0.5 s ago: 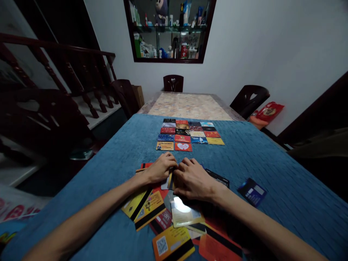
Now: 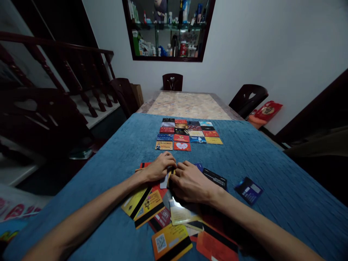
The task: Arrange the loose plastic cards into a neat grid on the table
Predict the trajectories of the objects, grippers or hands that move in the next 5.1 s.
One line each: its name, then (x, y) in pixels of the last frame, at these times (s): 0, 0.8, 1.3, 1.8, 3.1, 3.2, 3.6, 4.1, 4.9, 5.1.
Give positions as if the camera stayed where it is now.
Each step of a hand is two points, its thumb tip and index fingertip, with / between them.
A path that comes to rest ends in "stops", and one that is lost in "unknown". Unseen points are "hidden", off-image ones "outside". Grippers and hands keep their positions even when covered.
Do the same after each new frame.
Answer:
gold card with black stripe: (171, 175) (178, 160) (179, 157) (180, 159) (178, 153) (179, 153) (182, 152) (184, 132) (183, 125) (182, 125)
left hand: (169, 167)/(176, 171) (164, 166)/(178, 161) (167, 164)/(177, 156) (170, 161)/(175, 158) (170, 159)/(175, 147) (171, 159)/(176, 146) (174, 159)/(178, 149) (179, 137)/(180, 134) (178, 128)/(179, 126) (178, 128)/(179, 127)
right hand: (174, 188)/(175, 182) (186, 160)/(183, 161) (189, 156)/(186, 155) (188, 158)/(186, 156) (187, 158)/(183, 146) (187, 158)/(183, 146) (187, 158)/(184, 147) (190, 136)/(188, 131) (186, 128)/(186, 126) (185, 128)/(186, 127)

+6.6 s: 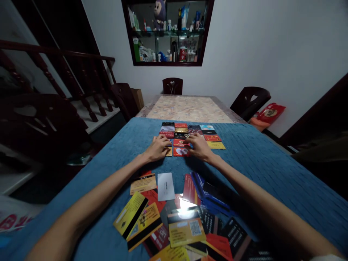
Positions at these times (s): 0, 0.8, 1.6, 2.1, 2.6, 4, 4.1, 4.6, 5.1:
silver-white card: (165, 186) (165, 187) (164, 191) (165, 186) (173, 171) (175, 174) (174, 173) (177, 165) (195, 151)
left hand: (169, 149)/(172, 148) (166, 182)/(168, 179) (167, 183)/(169, 179) (163, 175)/(167, 178) (163, 172)/(168, 173) (163, 171)/(170, 167) (163, 169)/(169, 166) (166, 163)/(171, 158) (187, 157)/(193, 145)
right hand: (185, 146)/(183, 145) (164, 198)/(173, 188) (164, 200)/(171, 189) (169, 192)/(170, 193) (185, 174)/(180, 172) (184, 171)/(179, 164) (182, 173)/(179, 163) (188, 168)/(181, 156) (206, 156)/(202, 144)

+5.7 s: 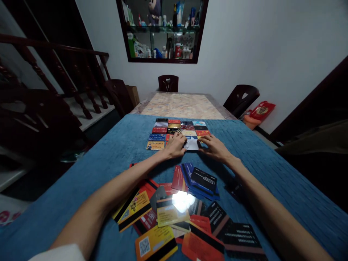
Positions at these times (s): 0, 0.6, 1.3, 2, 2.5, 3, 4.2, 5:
dark blue card: (187, 173) (187, 173) (187, 173) (187, 173) (187, 173) (184, 173) (175, 174) (175, 165)
left hand: (185, 149)/(186, 144) (185, 150)/(186, 147) (186, 150)/(188, 150) (184, 152)/(188, 152) (181, 171)/(194, 169) (174, 176)/(181, 172) (165, 178)/(169, 174) (166, 166)/(168, 169)
right hand: (199, 149)/(196, 142) (197, 151)/(195, 146) (198, 150)/(195, 147) (198, 150)/(195, 147) (195, 151)/(192, 148) (186, 163)/(183, 158) (180, 184)/(175, 172) (181, 169)/(177, 168)

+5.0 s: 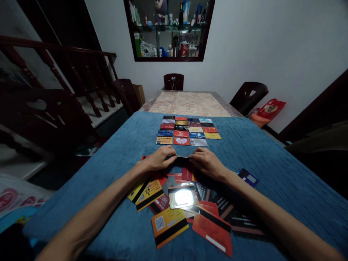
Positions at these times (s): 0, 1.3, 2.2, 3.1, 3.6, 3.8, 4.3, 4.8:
dark blue card: (183, 157) (182, 155) (183, 149) (167, 137) (164, 132) stops
left hand: (176, 157)/(177, 160) (172, 154)/(177, 150) (173, 154)/(179, 142) (160, 142)/(163, 133) (158, 136)/(162, 130) (159, 136)/(163, 131) (160, 135)/(162, 134) (160, 135)/(162, 134)
right hand: (190, 160)/(186, 160) (190, 160)/(185, 149) (192, 155)/(188, 144) (174, 142)/(172, 134) (170, 135)/(170, 131) (171, 136)/(170, 131) (171, 136)/(171, 134) (171, 135)/(171, 134)

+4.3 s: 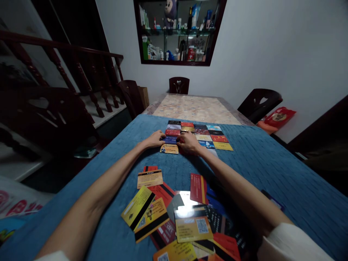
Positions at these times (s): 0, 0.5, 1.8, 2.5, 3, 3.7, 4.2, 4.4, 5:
red card with white text: (198, 188) (198, 188) (196, 186) (185, 179) (187, 182) (190, 170) (192, 169) (193, 169) (189, 163)
left hand: (165, 142)/(166, 140) (165, 142)/(167, 140) (181, 169)/(185, 168) (180, 176)/(188, 175) (179, 184)/(186, 180) (179, 170)/(183, 173) (180, 173)/(186, 174) (180, 172)/(185, 172) (182, 167)/(185, 164)
right hand: (177, 143)/(176, 140) (177, 143)/(176, 141) (196, 177)/(201, 180) (188, 191)/(181, 176) (197, 194)/(196, 186) (201, 169)/(197, 172) (203, 168)/(196, 168) (203, 167)/(197, 168) (198, 168)/(198, 169)

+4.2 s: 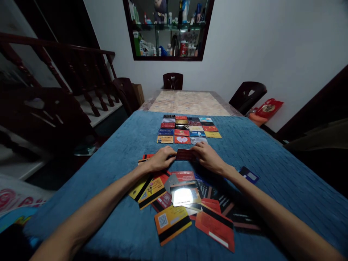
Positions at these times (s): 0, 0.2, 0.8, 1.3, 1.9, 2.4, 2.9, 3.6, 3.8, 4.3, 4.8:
red card with white text: (185, 154) (186, 154) (182, 148) (181, 149) (182, 154) (182, 155) (180, 154) (179, 154) (179, 153) (181, 149) (175, 143)
left hand: (175, 158)/(180, 159) (175, 158)/(179, 158) (176, 152)/(179, 150) (175, 152)/(179, 153) (174, 153)/(177, 154) (174, 152)/(177, 152) (170, 151)/(176, 151) (170, 150)/(175, 151) (170, 149)/(175, 149) (173, 154)/(178, 143) (166, 148)/(171, 136)
right hand: (194, 153)/(188, 154) (194, 151)/(189, 153) (189, 152)/(190, 153) (187, 154)/(186, 146) (189, 153)/(183, 147) (189, 154)/(183, 153) (190, 154)/(183, 149) (186, 157)/(181, 149) (184, 158)/(181, 147) (187, 154)/(183, 142) (179, 146)/(176, 136)

